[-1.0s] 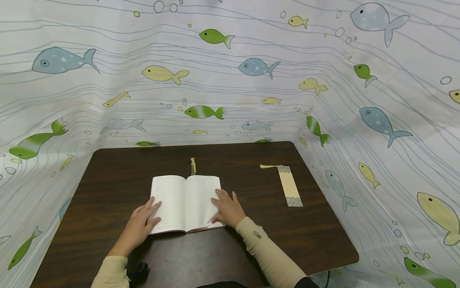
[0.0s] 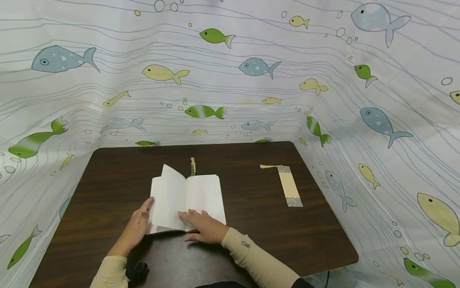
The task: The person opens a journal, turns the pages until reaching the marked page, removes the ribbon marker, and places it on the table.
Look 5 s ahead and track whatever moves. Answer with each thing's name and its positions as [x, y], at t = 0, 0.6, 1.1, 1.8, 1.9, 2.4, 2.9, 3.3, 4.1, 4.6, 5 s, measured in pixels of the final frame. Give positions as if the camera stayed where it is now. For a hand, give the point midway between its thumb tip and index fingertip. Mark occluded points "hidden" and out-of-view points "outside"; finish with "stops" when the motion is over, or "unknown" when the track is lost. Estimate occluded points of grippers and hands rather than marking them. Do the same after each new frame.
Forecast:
red bookmark with purple tassel: hidden hidden hidden hidden hidden [197, 202] [197, 202] [198, 203] [228, 194] [267, 190] [270, 189]
left hand: [145, 203] [154, 211] [155, 213] [154, 214] [155, 214] [151, 210] [146, 207] [150, 209] [153, 212] stops
right hand: [176, 228] [188, 223] [210, 214] [209, 203] [207, 201] [183, 212] [176, 229] [187, 214] [225, 200] [265, 196] [269, 194]

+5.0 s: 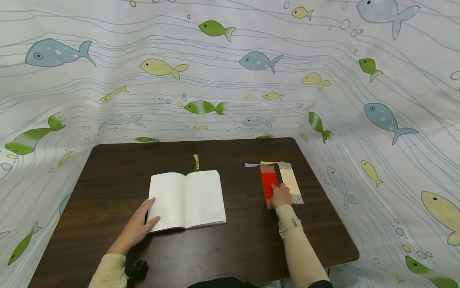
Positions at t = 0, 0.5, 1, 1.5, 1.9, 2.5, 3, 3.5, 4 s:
right hand: [270, 191] [221, 202] [211, 209] [203, 199] [177, 218] [186, 218] [209, 211] [211, 209] [203, 198]

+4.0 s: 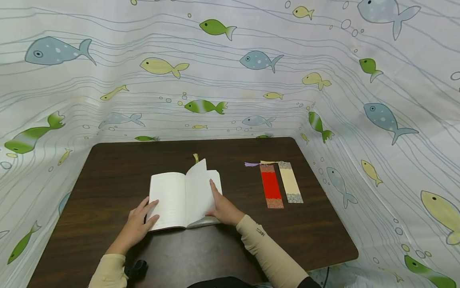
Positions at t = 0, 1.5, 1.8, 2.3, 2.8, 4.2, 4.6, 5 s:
left hand: [153, 210] [151, 210] [152, 212] [153, 214] [153, 213] [144, 204] [153, 214] [154, 214]
right hand: [203, 198] [195, 213] [210, 209] [212, 209] [210, 199] [171, 231] [189, 217] [206, 213]

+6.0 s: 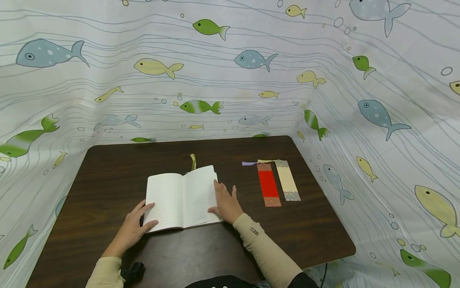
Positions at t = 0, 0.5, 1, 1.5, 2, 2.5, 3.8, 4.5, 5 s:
blue bookmark with green border and tassel: hidden [196, 196] [196, 196] [197, 200] [215, 195] [245, 189] stops
left hand: [151, 216] [150, 213] [142, 207] [151, 213] [152, 216] [152, 216] [151, 217] [143, 209] [147, 214]
right hand: [206, 197] [192, 195] [172, 228] [187, 213] [207, 205] [237, 199] [209, 206] [174, 224] [190, 216]

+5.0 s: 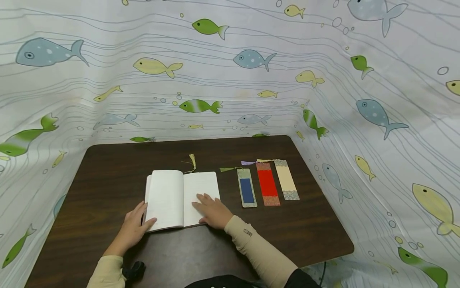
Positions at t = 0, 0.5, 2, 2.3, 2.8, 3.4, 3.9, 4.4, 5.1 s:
right hand: [189, 215] [207, 207] [202, 209] [209, 207] [208, 205] [194, 197] [172, 222] [182, 214] [204, 209]

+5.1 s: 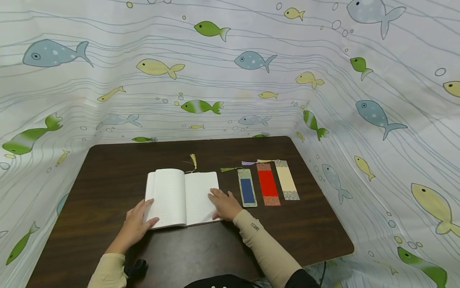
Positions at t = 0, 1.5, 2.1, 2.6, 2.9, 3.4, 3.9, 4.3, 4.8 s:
right hand: [205, 208] [181, 216] [209, 207] [208, 200] [202, 201] [176, 219] [183, 212] [205, 208] [207, 202]

